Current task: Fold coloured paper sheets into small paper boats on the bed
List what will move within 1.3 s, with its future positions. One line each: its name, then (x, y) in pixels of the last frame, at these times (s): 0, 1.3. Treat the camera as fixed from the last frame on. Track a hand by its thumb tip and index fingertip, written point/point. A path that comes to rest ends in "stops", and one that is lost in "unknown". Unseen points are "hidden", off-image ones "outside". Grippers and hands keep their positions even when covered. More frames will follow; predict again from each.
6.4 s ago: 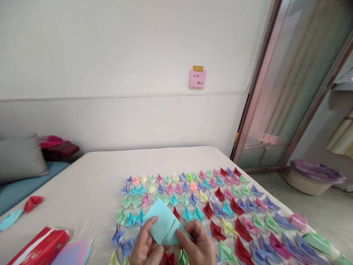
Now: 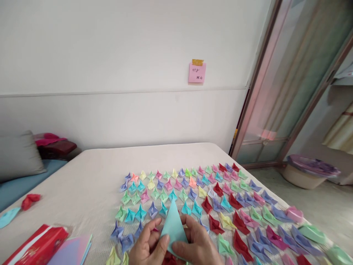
left hand: (167, 231)/(161, 219) (169, 235)/(155, 213)
right hand: (171, 243)/(171, 226) (176, 251)/(173, 228)

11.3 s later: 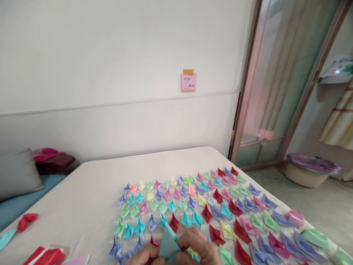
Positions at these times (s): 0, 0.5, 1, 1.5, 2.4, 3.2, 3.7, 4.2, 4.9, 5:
light blue folded paper: hidden (173, 250) (166, 255) (163, 254) (167, 255) (170, 246) (165, 240) (162, 252) (164, 261) (164, 261)

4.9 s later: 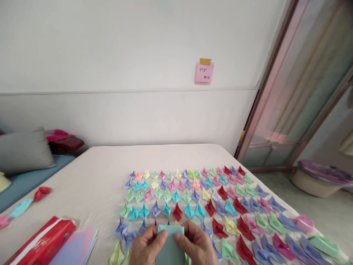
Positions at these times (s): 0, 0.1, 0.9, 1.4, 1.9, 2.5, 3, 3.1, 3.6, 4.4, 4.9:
light blue folded paper: (170, 244) (171, 245) (165, 240) (167, 228) (169, 227) (173, 226) (161, 256) (160, 254) (162, 256) (171, 230) (167, 229)
left hand: (164, 228)/(164, 242) (165, 228)/(165, 243) (161, 224)/(159, 234) (172, 235)/(172, 239) (171, 237)/(169, 226) (166, 238)/(165, 217) (177, 264)/(172, 260) (174, 262)/(172, 258) (171, 246)/(165, 253) (169, 237)/(172, 236) (164, 231)/(163, 237)
right hand: (177, 233)/(180, 240) (181, 227)/(185, 242) unknown

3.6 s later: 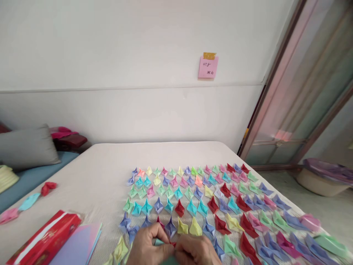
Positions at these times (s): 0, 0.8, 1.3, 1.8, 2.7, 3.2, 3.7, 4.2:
light blue folded paper: (164, 250) (173, 226) (169, 224) (176, 237) (177, 224) (178, 220) (179, 219) (178, 224)
left hand: (174, 241)/(168, 247) (172, 233)/(175, 231) (166, 226)/(165, 232) (170, 234)/(171, 237) (170, 226)/(163, 240) (167, 220)/(168, 230) (168, 222)/(172, 223) (166, 222)/(171, 218)
right hand: (179, 249)/outside (184, 224)/(190, 235) (181, 231)/(186, 242) (184, 229)/(184, 232) (182, 224)/(187, 236) (184, 225)/(188, 230) (189, 224)/(193, 223) (187, 226)/(189, 226)

